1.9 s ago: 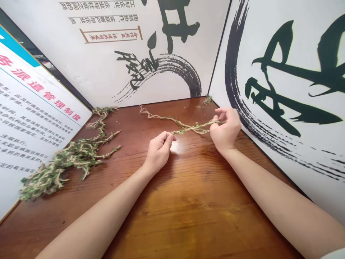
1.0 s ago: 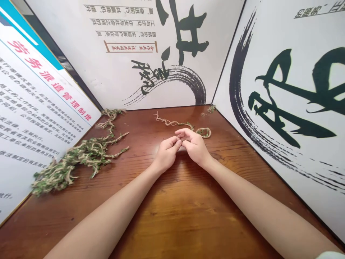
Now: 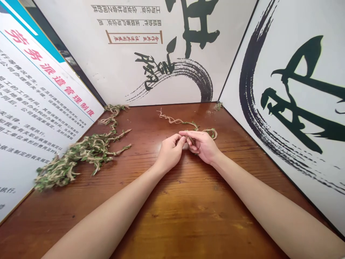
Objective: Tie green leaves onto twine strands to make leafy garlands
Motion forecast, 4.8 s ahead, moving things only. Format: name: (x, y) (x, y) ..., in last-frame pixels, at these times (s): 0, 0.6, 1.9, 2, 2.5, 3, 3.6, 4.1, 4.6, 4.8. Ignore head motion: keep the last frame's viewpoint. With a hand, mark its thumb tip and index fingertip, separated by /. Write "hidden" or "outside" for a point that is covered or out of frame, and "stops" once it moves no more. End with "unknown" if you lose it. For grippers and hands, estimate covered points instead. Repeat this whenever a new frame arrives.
twine strand with green leaves: (205, 131) (193, 137) (211, 134) (211, 134) (212, 134) (214, 134) (210, 135) stops
left hand: (186, 137)/(187, 145) (177, 133)/(178, 142) (187, 139)/(184, 139) (186, 138)/(184, 139) (185, 136)/(182, 138) (183, 139)/(183, 138) (184, 139)/(183, 136) (186, 139)/(185, 142) (183, 136)/(180, 143) (183, 137)/(180, 143)
right hand: (187, 133)/(180, 135) (188, 134)/(187, 141) (182, 138)/(185, 147) (183, 137)/(185, 144) (185, 135)/(189, 137) (183, 136)/(186, 136) (184, 138)/(183, 138) (185, 137)/(186, 137) (183, 140)/(182, 137) (184, 140)/(181, 140)

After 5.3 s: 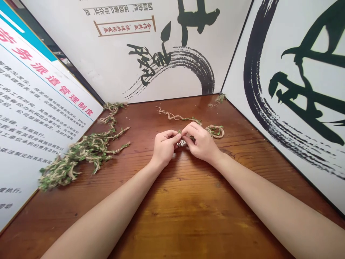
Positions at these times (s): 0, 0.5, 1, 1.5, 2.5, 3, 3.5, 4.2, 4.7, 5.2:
left hand: (183, 135)/(181, 141) (183, 133)/(181, 138) (183, 132)/(181, 138) (182, 131)/(181, 138) (181, 132)/(181, 140) (186, 132)/(183, 140) (183, 136)/(185, 135) (183, 131)/(181, 135) (176, 127)/(174, 132) (179, 127)/(179, 134)
right hand: (185, 136)/(184, 139) (184, 133)/(185, 135) (184, 132)/(184, 134) (184, 133)/(183, 132) (187, 140)/(180, 132) (187, 129)/(190, 133) (184, 129)/(186, 133) (186, 137)/(180, 126) (188, 136)/(178, 132) (179, 135)/(176, 135)

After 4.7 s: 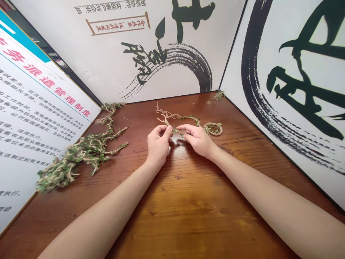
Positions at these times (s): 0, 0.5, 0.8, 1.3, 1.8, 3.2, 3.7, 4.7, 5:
twine strand with green leaves: (207, 126) (207, 126) (207, 126) (207, 126) (207, 126) (208, 130) (208, 130) (213, 130) (213, 130)
left hand: (173, 126)/(171, 131) (175, 126)/(176, 133) (171, 125)/(173, 134) (166, 124)/(168, 132) (168, 129)/(168, 131) (170, 126)/(174, 133) (184, 137)/(186, 140) (182, 137)/(184, 136) (182, 137)/(184, 138)
right hand: (185, 135)/(175, 131) (176, 134)/(173, 135) (177, 137)/(175, 138) (177, 137)/(175, 134) (179, 134)/(180, 136) (182, 139)/(180, 139) (180, 133)/(182, 135) (185, 131)/(185, 130) (185, 132)/(189, 128)

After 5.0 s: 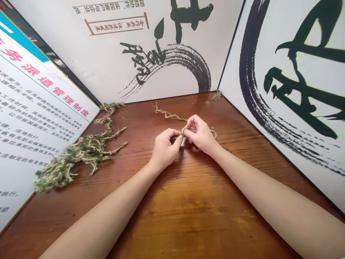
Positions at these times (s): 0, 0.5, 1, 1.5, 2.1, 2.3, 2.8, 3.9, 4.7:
twine strand with green leaves: (211, 129) (212, 131) (211, 131) (210, 131) (209, 131) (209, 131) (189, 129) (209, 131) (182, 132)
left hand: (181, 137)/(183, 138) (179, 137)/(180, 139) (179, 135)/(181, 136) (179, 132)/(179, 136) (178, 134)/(180, 135) (180, 133)/(182, 134) (181, 132)/(182, 133) (180, 134)/(182, 135) (180, 133)/(172, 128)
right hand: (184, 132)/(188, 128) (181, 133)/(180, 132) (182, 132)/(179, 135) (182, 133)/(175, 131) (180, 136)/(176, 129) (180, 134)/(177, 128) (181, 130)/(179, 123) (180, 130)/(174, 129) (177, 131)/(176, 131)

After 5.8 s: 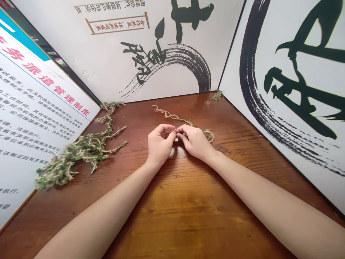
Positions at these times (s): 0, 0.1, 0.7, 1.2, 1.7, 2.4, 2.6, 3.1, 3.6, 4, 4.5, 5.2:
twine strand with green leaves: (206, 132) (206, 131) (207, 131) (207, 131) (186, 132) stops
left hand: (177, 132)/(174, 129) (175, 131)/(172, 130) (180, 134)/(179, 135) (177, 131)/(173, 132) (180, 132)/(180, 130) (179, 129)/(177, 128) (176, 129)/(175, 129) (176, 128)/(176, 130) (172, 125)/(171, 135) (175, 128)/(170, 139) (165, 123)/(165, 134) (162, 122)/(163, 132)
right hand: (178, 134)/(176, 136) (178, 132)/(177, 133) (179, 129)/(178, 131) (176, 135)/(175, 135) (179, 136)/(180, 136) (178, 136)/(182, 135) (180, 137)/(180, 137) (182, 137)/(178, 133) (179, 137)/(176, 128) (173, 136)/(174, 136) (177, 135)/(176, 131) (176, 132)/(183, 135)

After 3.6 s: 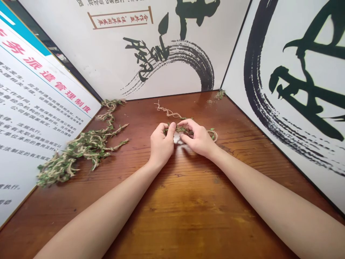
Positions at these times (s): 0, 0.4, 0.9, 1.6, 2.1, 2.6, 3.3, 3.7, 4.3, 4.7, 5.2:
twine strand with green leaves: (188, 131) (187, 132) (188, 131) (189, 131) (190, 130) (190, 132) (187, 134) (185, 134) (180, 128) stops
left hand: (175, 124)/(173, 133) (178, 126)/(172, 137) (168, 121)/(167, 132) (165, 120)/(165, 130) (160, 120)/(162, 129) (155, 120)/(159, 129) (184, 136)/(184, 121) (177, 137)/(174, 146) (170, 125)/(176, 132) (181, 132)/(182, 131) (182, 134)/(174, 129)
right hand: (182, 136)/(178, 127) (175, 134)/(176, 134) (179, 133)/(179, 130) (178, 130)/(185, 133) (180, 131)/(180, 132) (179, 132)/(177, 132) (186, 139)/(184, 134) (185, 138)/(180, 131) (182, 131)/(183, 132) (182, 132)/(182, 134) (181, 133)/(181, 137)

